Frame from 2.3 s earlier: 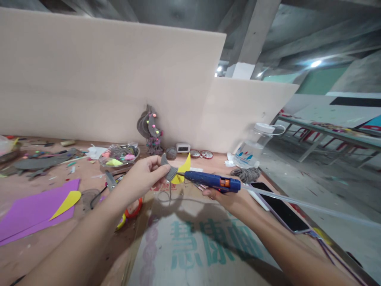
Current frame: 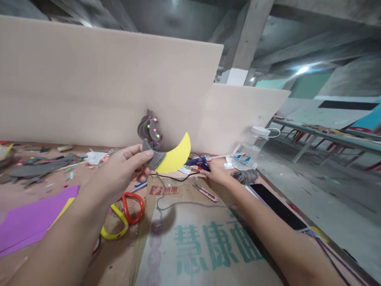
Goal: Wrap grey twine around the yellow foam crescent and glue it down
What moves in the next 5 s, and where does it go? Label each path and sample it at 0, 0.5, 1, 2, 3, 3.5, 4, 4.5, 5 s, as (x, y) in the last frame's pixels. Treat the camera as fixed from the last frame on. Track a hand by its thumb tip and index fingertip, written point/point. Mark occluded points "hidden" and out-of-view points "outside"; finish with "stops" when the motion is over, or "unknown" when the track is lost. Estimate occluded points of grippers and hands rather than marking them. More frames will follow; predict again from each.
yellow foam crescent partly wrapped in twine: (171, 160) (191, 166) (203, 182) (208, 191) (210, 212) (213, 212) (217, 214) (208, 198) (208, 203)
grey twine strand: (161, 194) (181, 195) (197, 197) (210, 199) (214, 197) (215, 194) (213, 198) (232, 213) (206, 188)
left hand: (154, 153)/(151, 159) (181, 169)/(179, 172) (192, 183)/(191, 177) (205, 202)/(199, 194) (197, 225)/(191, 206) (198, 195)/(200, 199) (196, 194)/(200, 194) (191, 184)/(191, 170) (191, 186)/(192, 188)
right hand: (201, 170)/(204, 167) (187, 209)/(181, 196) (201, 209)/(202, 214) (216, 200)/(211, 211) (222, 190)/(217, 192) (220, 186)/(217, 189) (218, 182)/(211, 182) (222, 176)/(206, 172) (214, 195)/(208, 191)

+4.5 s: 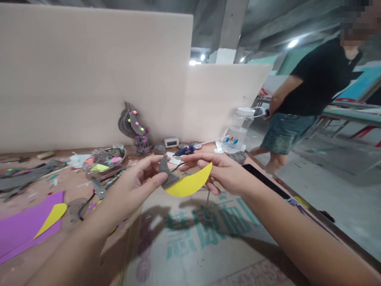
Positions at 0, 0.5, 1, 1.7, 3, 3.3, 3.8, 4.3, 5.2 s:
yellow foam crescent partly wrapped in twine: (185, 184) (185, 190) (187, 190) (185, 167) (184, 174) (185, 175) (193, 168) (196, 179) (191, 180)
grey twine strand: (208, 195) (184, 175) (185, 176) (185, 196) (183, 204) (182, 207) (185, 201) (183, 207) (183, 207)
left hand: (166, 173)/(168, 159) (166, 175)/(169, 177) (170, 176)/(173, 179) (173, 179)/(172, 176) (173, 178)/(175, 182) (176, 181)/(175, 190) (177, 181)/(179, 180) (178, 190)/(181, 193) (176, 183)/(177, 185)
right hand: (197, 161)/(183, 159) (191, 180)/(186, 178) (189, 171)/(183, 169) (188, 175)/(191, 182) (184, 184)/(180, 186) (179, 186)/(180, 191) (185, 174)/(186, 178) (185, 175)/(187, 181) (200, 163)/(192, 181)

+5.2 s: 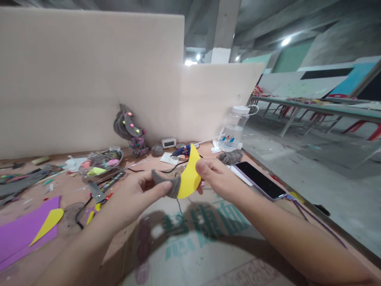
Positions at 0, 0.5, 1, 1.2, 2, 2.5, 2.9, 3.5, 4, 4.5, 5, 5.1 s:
yellow foam crescent partly wrapped in twine: (186, 180) (181, 181) (183, 184) (184, 182) (168, 177) (156, 169) (162, 170) (166, 179) stops
blue hot glue gun: (182, 150) (182, 150) (182, 150) (182, 150) (182, 150) (189, 150) (196, 145) (205, 168) (202, 171) (202, 175) (205, 160) (212, 148)
grey twine strand: (179, 207) (182, 205) (179, 203) (181, 202) (182, 208) (172, 201) (169, 196) (174, 197) (176, 198) (181, 198) (178, 199) (178, 203)
left hand: (172, 183)/(174, 185) (164, 172)/(166, 177) (161, 178)/(163, 184) (162, 177)/(167, 178) (155, 171)/(151, 178) (143, 158)/(140, 167) (147, 164)/(149, 168) (156, 170)/(158, 173) (156, 171)/(158, 172) (157, 173)/(159, 172) (155, 171)/(156, 173) (156, 173)/(156, 177)
right hand: (193, 162)/(188, 181) (187, 181)/(187, 185) (192, 164)/(180, 158) (185, 181)/(171, 162) (201, 179)/(200, 184) (189, 155)/(189, 151) (193, 150)/(194, 155) (197, 178)/(198, 174) (193, 180)/(192, 175) (192, 185)/(195, 180) (199, 168)/(203, 171) (205, 155)/(206, 163)

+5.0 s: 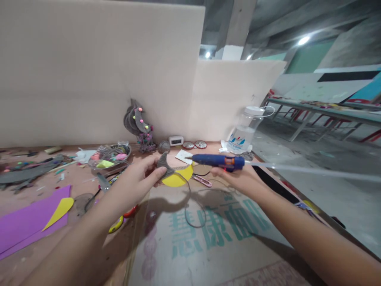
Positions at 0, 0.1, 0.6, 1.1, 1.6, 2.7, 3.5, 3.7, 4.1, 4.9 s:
yellow foam crescent partly wrapped in twine: (176, 176) (178, 178) (188, 198) (186, 197) (183, 195) (190, 209) (191, 210) (187, 202) (189, 194) (197, 185)
blue hot glue gun: (218, 161) (226, 149) (195, 145) (196, 148) stops
grey twine strand: (189, 199) (190, 203) (196, 216) (194, 215) (190, 211) (186, 200) (189, 197) (189, 192) (183, 188) (188, 181)
left hand: (167, 169)/(166, 171) (168, 171)/(167, 175) (178, 192)/(177, 196) (177, 191)/(175, 196) (175, 192)/(172, 195) (177, 196)/(177, 201) (178, 197)/(178, 202) (175, 192)/(173, 200) (179, 196)/(176, 203) (175, 191)/(178, 188)
right hand: (211, 169)/(215, 172) (218, 155)/(218, 164) (195, 149)/(196, 148) (200, 155)/(203, 149) (194, 217)/(196, 206) (194, 207)/(187, 203) (195, 192)/(189, 188) (204, 183)/(197, 184) (196, 190)/(198, 199) (199, 186)/(201, 197)

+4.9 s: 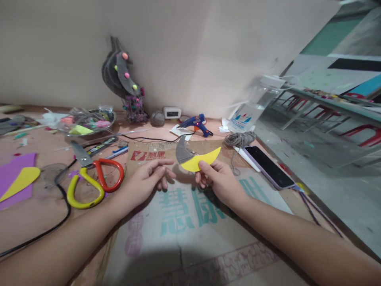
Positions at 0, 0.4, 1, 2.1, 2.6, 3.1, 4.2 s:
yellow foam crescent partly wrapped in twine: (195, 161) (195, 162) (190, 166) (178, 181) (174, 186) (173, 186) (169, 186)
grey twine strand: (185, 156) (184, 156) (177, 177) (187, 175) (179, 204) (178, 208) (169, 202)
left hand: (168, 167)/(172, 164) (168, 165)/(164, 170) (168, 165)/(166, 177) (169, 166)/(164, 175) (169, 168)/(166, 172) (170, 166)/(165, 173) (165, 163)/(160, 170)
right hand: (199, 162)/(199, 175) (200, 162)/(199, 174) (195, 168)/(195, 170) (192, 177)/(187, 180) (223, 144)/(218, 141) (198, 126)/(198, 124) unknown

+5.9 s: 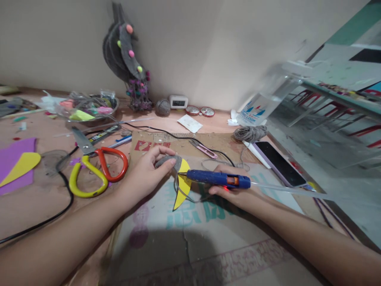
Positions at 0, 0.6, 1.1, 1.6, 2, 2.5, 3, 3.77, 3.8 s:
blue hot glue gun: (218, 179) (218, 178) (218, 178) (219, 175) (220, 174) (220, 172) (221, 170) (227, 161) (231, 158)
grey twine strand: (180, 192) (181, 191) (181, 192) (183, 193) (183, 193) (183, 194) (184, 194) (187, 200) (188, 200)
right hand: (206, 190)/(215, 186) (207, 188)/(216, 185) (208, 187)/(216, 184) (207, 185)/(214, 182) (207, 183)/(219, 183) (207, 182)/(219, 181) (208, 179)/(217, 178) (216, 168)/(217, 171) (220, 165)/(219, 171)

